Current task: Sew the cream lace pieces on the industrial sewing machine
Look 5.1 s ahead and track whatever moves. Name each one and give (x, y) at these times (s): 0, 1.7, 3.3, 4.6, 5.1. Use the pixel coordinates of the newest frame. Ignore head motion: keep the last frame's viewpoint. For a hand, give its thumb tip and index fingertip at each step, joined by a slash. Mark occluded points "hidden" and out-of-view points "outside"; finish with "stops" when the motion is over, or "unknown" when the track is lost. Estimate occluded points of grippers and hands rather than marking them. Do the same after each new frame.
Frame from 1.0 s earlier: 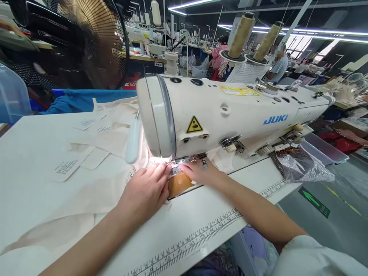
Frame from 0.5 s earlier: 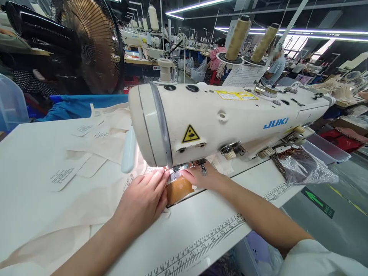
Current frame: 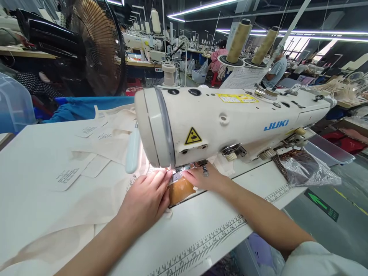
cream lace bra: (135, 182) (165, 191) (112, 168) stops
cream lace bra: hidden hidden outside (176, 214) (176, 182)
left hand: (168, 187)/(173, 173) (155, 181)/(158, 178) outside (139, 209)/(153, 194) (171, 206)/(176, 191)

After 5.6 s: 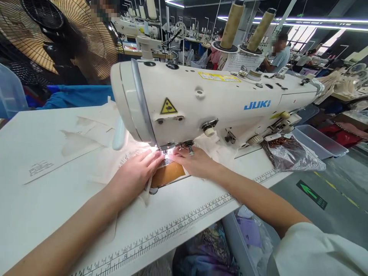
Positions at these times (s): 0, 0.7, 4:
left hand: (147, 168)/(162, 158) (156, 174)/(165, 159) (158, 179)/(168, 165)
right hand: (185, 158)/(172, 158) (184, 157)/(172, 159) (248, 168)/(247, 170)

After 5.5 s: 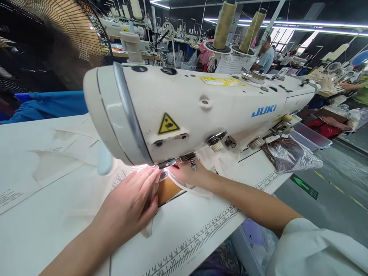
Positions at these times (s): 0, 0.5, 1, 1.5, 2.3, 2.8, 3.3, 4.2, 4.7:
right hand: (169, 160)/(169, 169) (166, 161)/(163, 163) (166, 161)/(165, 168) (169, 161)/(168, 170) (167, 162)/(164, 166) (169, 161)/(169, 171) unknown

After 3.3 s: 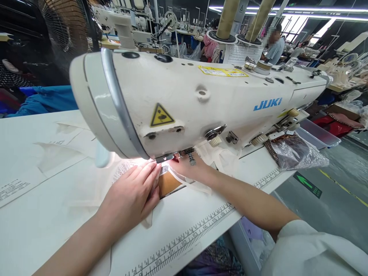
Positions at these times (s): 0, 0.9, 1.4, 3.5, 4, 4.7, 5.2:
cream lace bra: (162, 168) (162, 168) (161, 168) (76, 146) stops
cream lace bra: hidden hidden hidden outside outside (159, 188) (156, 167)

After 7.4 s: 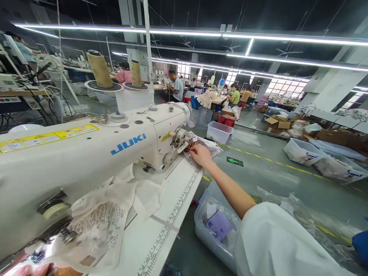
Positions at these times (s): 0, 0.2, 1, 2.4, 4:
cream lace bra: hidden hidden (47, 260) outside outside
small brown ribbon bow: (189, 149) (188, 148) outside (40, 265) (40, 266)
right hand: (190, 152)/(188, 152) (190, 150)/(190, 151) (105, 259)/(110, 259) (50, 250)/(59, 252) (50, 243)/(57, 248)

